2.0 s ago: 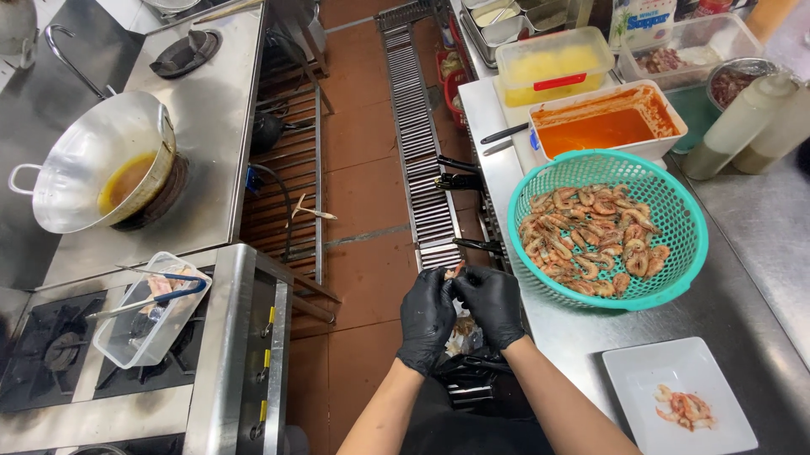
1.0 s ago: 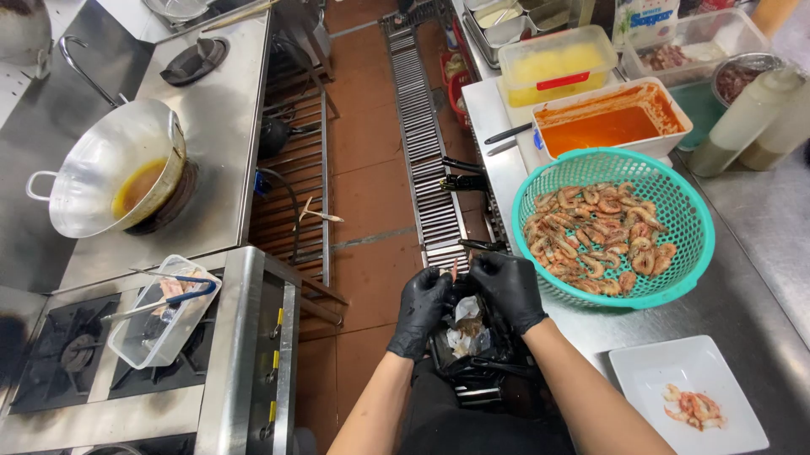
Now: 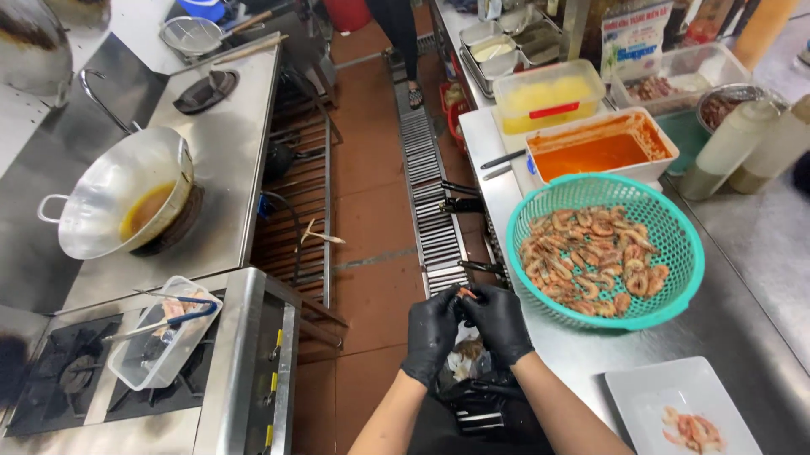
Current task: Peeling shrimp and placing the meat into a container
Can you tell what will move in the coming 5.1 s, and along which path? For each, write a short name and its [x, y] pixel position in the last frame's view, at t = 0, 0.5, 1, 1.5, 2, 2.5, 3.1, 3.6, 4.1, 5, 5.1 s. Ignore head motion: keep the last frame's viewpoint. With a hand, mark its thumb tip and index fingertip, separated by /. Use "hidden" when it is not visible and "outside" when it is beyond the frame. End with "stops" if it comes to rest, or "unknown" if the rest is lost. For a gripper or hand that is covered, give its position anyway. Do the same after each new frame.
shrimp: [464, 293] [450, 306] [453, 301] [459, 297] [453, 299] [458, 299] [451, 298] [454, 303] [452, 296] [469, 297] [470, 299]
left hand: [457, 300]/[465, 290] [449, 302]/[456, 307] [449, 299]/[457, 302] [458, 295]/[460, 295] [448, 291]/[453, 291] [448, 289]/[448, 292] [447, 292]/[446, 300] [451, 290]/[455, 295] [443, 290]/[444, 288] [470, 301]/[465, 297] [469, 300]/[464, 298]
right hand: [460, 298]/[457, 299] [452, 310]/[449, 308] [455, 303]/[456, 301] [458, 302]/[460, 309] [454, 301]/[449, 297] [467, 294]/[474, 293] [451, 304]/[455, 293] [460, 296]/[464, 304] [459, 300]/[459, 290] [476, 301]/[475, 301] [475, 303]/[477, 304]

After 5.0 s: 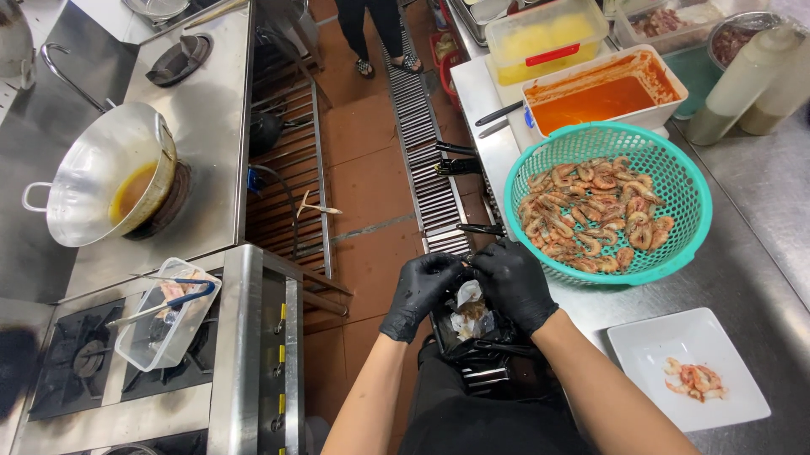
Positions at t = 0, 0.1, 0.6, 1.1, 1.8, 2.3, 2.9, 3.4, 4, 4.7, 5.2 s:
shrimp: [466, 263] [467, 265] [479, 265] [685, 342] hidden hidden hidden hidden hidden hidden hidden
shrimp: hidden hidden hidden hidden [574, 227] [467, 265] [430, 276] [438, 286] [444, 272] [441, 269] [437, 265]
left hand: [467, 268]/[462, 263] [465, 267]/[460, 264] [449, 262]/[448, 266] [456, 285]/[455, 277] [460, 280]/[459, 269] [468, 271]/[467, 256] [430, 267]/[434, 276] [439, 268]/[438, 280] [438, 268]/[439, 272] [435, 263]/[437, 267] [432, 262]/[427, 270]
right hand: [473, 267]/[472, 267] [472, 269]/[474, 270] [487, 271]/[493, 262] [670, 334]/[667, 319] [567, 236]/[582, 235] [476, 274]/[481, 268] [459, 275]/[465, 271] [440, 281]/[439, 270] [451, 266]/[459, 261] [444, 270]/[452, 268] [468, 257]/[470, 248]

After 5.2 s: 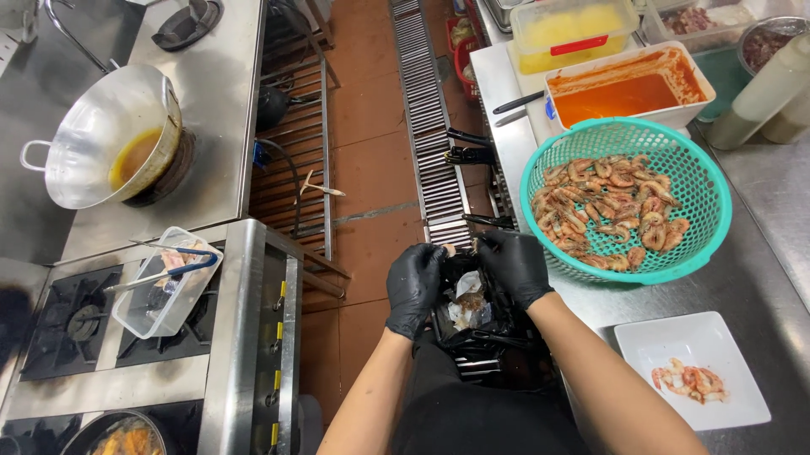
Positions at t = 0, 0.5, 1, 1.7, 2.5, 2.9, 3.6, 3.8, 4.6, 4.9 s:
left hand: [444, 247]/[438, 255] [451, 251]/[449, 256] [452, 250]/[454, 253] [459, 243]/[461, 237] [458, 239]/[456, 244] [453, 246]/[450, 247] [452, 241]/[448, 246] [463, 251]/[459, 251] [457, 253]/[453, 252] [445, 247]/[442, 245]
right hand: [480, 244]/[482, 235] [455, 262]/[455, 253] [462, 247]/[469, 249] [474, 246]/[470, 257] [475, 238]/[481, 238] [455, 256]/[457, 252] [456, 250]/[462, 241] [457, 250]/[463, 245] stops

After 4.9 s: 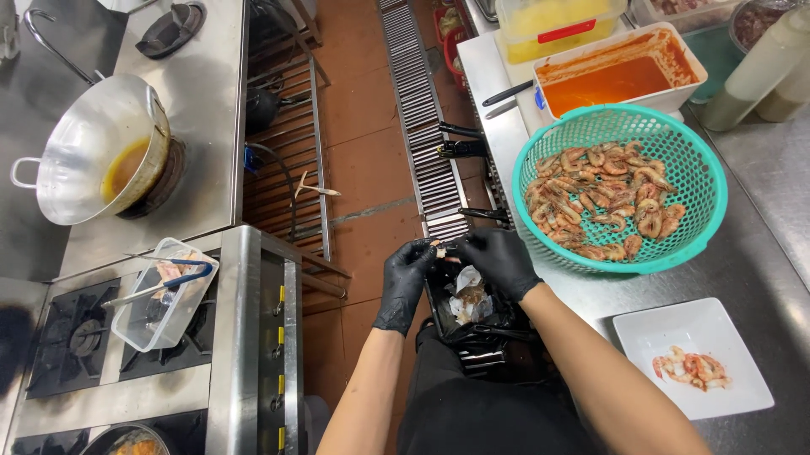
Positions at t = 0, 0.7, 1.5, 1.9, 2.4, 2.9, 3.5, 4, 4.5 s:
shrimp: hidden hidden hidden hidden [583, 216] [471, 250] [470, 255] [461, 255] [467, 248]
left hand: [439, 247]/[436, 244] [447, 247]/[444, 247] [494, 272]/[495, 262] [440, 287]/[444, 281] [434, 284]/[441, 278] [478, 261]/[475, 248] [464, 259]/[463, 253] [460, 257]/[460, 258] [465, 250]/[461, 247]
right hand: [456, 246]/[462, 243] [468, 253]/[475, 257] [577, 225]/[581, 238] [616, 219]/[633, 198] [577, 218]/[579, 219] [469, 259]/[465, 252] [474, 261]/[476, 261] [466, 258]/[466, 259] [470, 253]/[472, 249]

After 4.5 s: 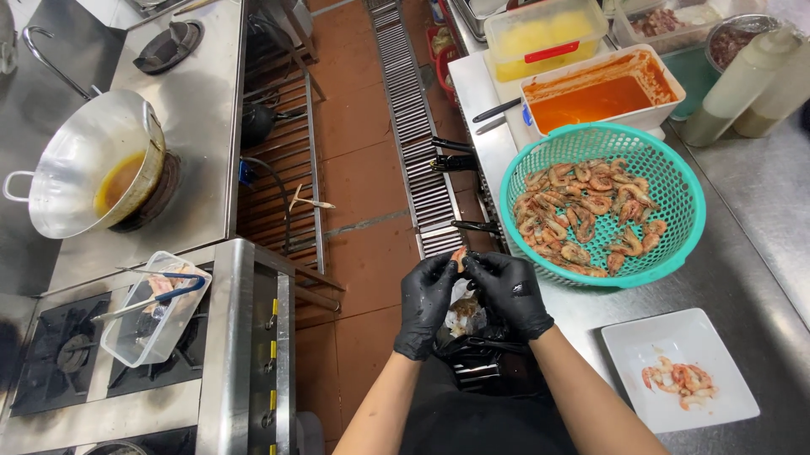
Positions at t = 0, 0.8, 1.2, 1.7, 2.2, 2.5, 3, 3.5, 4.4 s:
shrimp: [458, 258] [461, 251] [461, 256] [455, 268] [458, 265] [458, 265] [452, 276] [459, 266] [459, 254]

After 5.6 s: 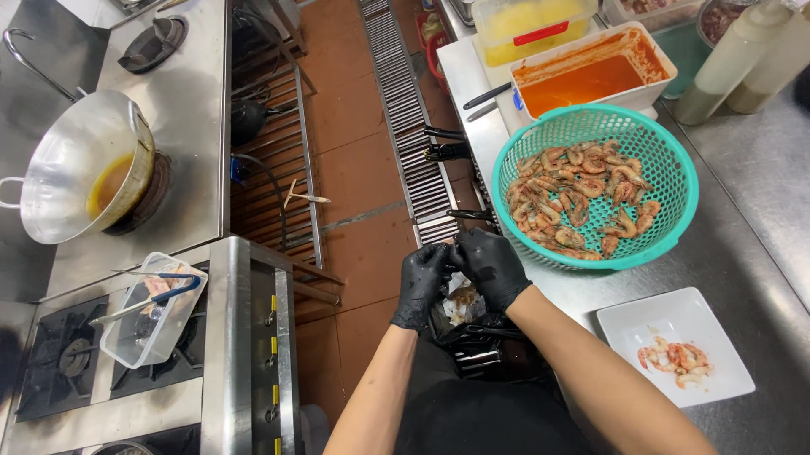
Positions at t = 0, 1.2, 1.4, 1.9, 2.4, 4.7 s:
shrimp: [451, 243] [441, 254] [439, 255] [442, 256] hidden hidden
left hand: [450, 247]/[453, 253] [440, 248]/[442, 255] [437, 247]/[440, 253] [436, 247]/[437, 255] [444, 248]/[443, 257] [476, 208]/[486, 213]
right hand: [449, 250]/[459, 249] [440, 259]/[448, 256] [440, 259]/[446, 251] [439, 263]/[446, 256] [445, 254]/[452, 252] [437, 245]/[441, 239]

